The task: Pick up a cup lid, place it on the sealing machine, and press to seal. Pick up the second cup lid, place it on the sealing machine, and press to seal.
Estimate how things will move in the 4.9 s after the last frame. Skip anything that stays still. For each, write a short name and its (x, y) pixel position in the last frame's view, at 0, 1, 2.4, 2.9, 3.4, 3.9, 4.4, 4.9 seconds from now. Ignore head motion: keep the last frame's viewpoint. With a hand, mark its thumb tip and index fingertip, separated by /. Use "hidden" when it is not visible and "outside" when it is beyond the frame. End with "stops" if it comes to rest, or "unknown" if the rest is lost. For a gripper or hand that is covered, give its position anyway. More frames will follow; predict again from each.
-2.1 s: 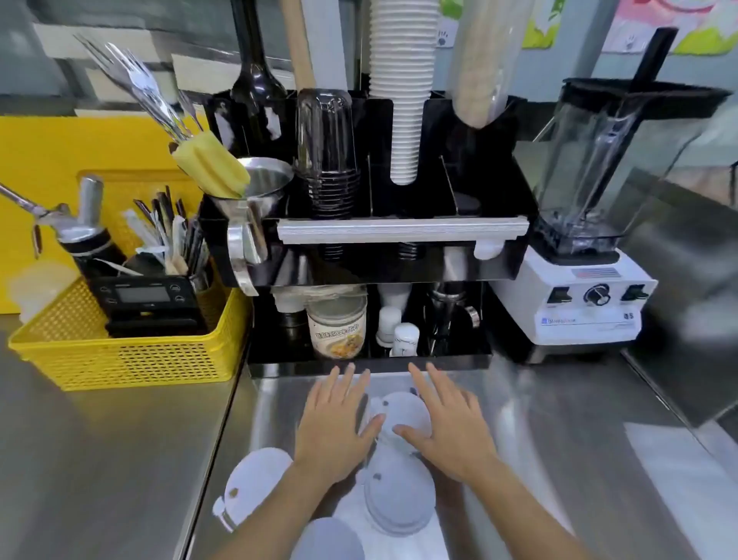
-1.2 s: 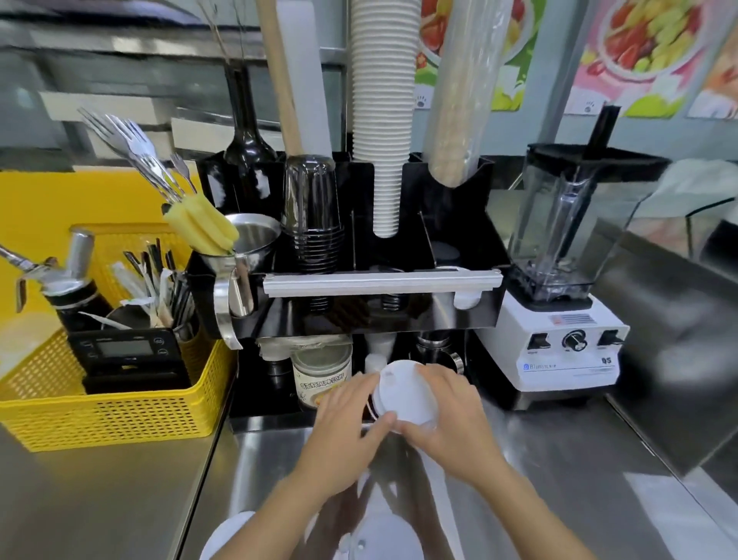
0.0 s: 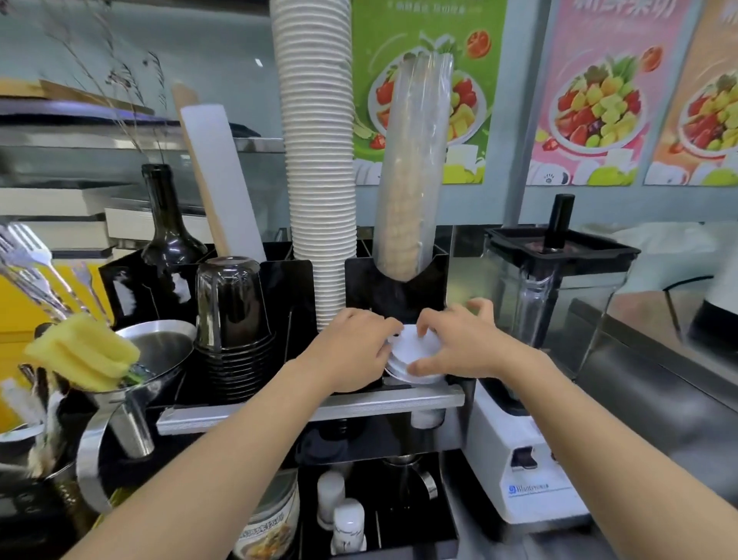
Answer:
white plastic cup lid: (413, 352) (411, 375) hidden hidden hidden hidden hidden hidden
white plastic cup lid: outside outside outside outside outside (421, 386) (420, 353) (413, 371)
left hand: (387, 337)/(400, 330) (394, 359)/(395, 376) outside outside outside (403, 405)/(397, 345) (411, 356)/(397, 340) (400, 358)/(388, 372)
right hand: (406, 363)/(422, 337) (420, 375)/(433, 376) outside outside outside (404, 415)/(417, 346) (409, 360)/(421, 332) (415, 382)/(415, 363)

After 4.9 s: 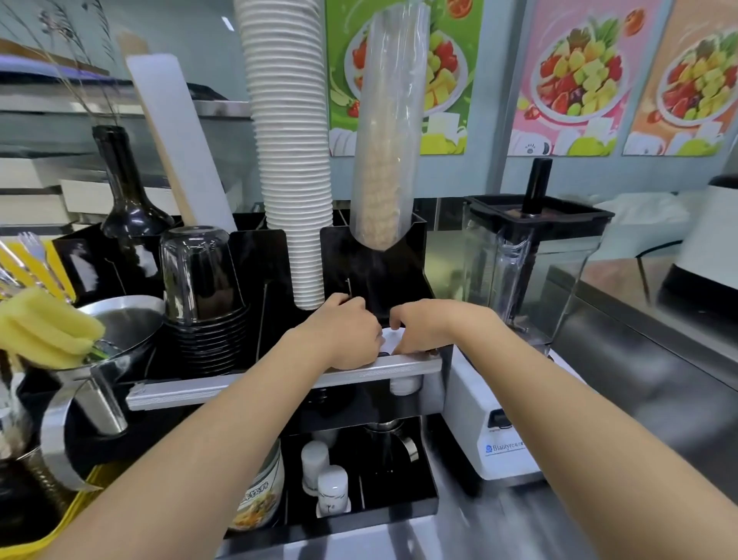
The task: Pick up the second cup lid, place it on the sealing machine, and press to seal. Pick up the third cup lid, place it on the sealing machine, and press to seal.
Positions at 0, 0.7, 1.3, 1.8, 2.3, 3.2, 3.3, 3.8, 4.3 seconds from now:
white plastic cup lid: outside outside outside outside outside (395, 314) (390, 308) (385, 331) (385, 336)
left hand: (379, 327)/(368, 342) (387, 326)/(381, 311) outside outside outside (368, 301)/(381, 286) (366, 294)/(378, 283) (375, 320)/(387, 322) (371, 321)/(372, 329)
right hand: (393, 350)/(394, 333) (386, 341)/(386, 311) outside outside outside (370, 313)/(412, 280) (369, 304)/(411, 286) (378, 330)/(403, 328) (396, 341)/(409, 335)

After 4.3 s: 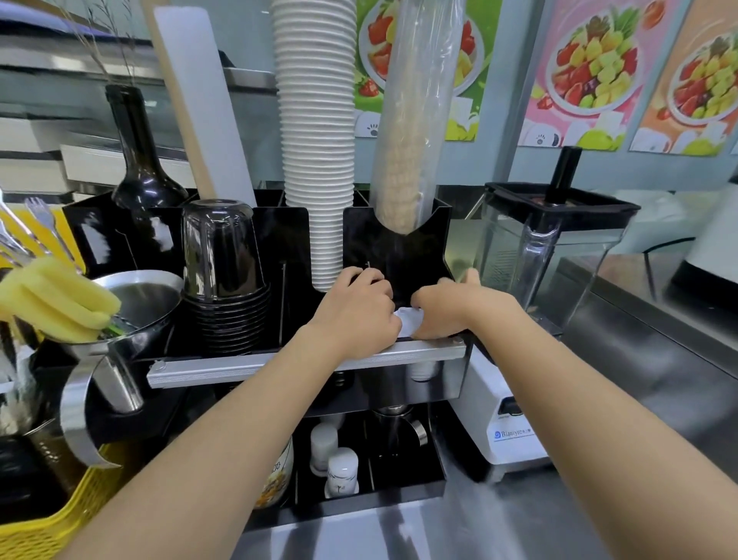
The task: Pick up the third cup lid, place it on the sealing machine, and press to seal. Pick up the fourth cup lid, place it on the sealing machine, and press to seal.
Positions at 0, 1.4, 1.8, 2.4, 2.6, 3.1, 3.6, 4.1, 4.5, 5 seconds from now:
white plastic cup lid: outside outside outside outside outside (265, 479) (417, 278) (414, 320) stops
left hand: (394, 305)/(389, 314) (198, 482)/(199, 407) outside outside outside (235, 504)/(260, 440) (378, 283)/(404, 246) (392, 315)/(403, 319) (399, 305)/(397, 317) (401, 310)/(399, 308)
right hand: (415, 327)/(426, 321) (271, 485)/(292, 379) outside outside outside (240, 505)/(299, 411) (389, 291)/(420, 250) (401, 314)/(410, 316) (407, 316)/(424, 331) (408, 303)/(416, 308)

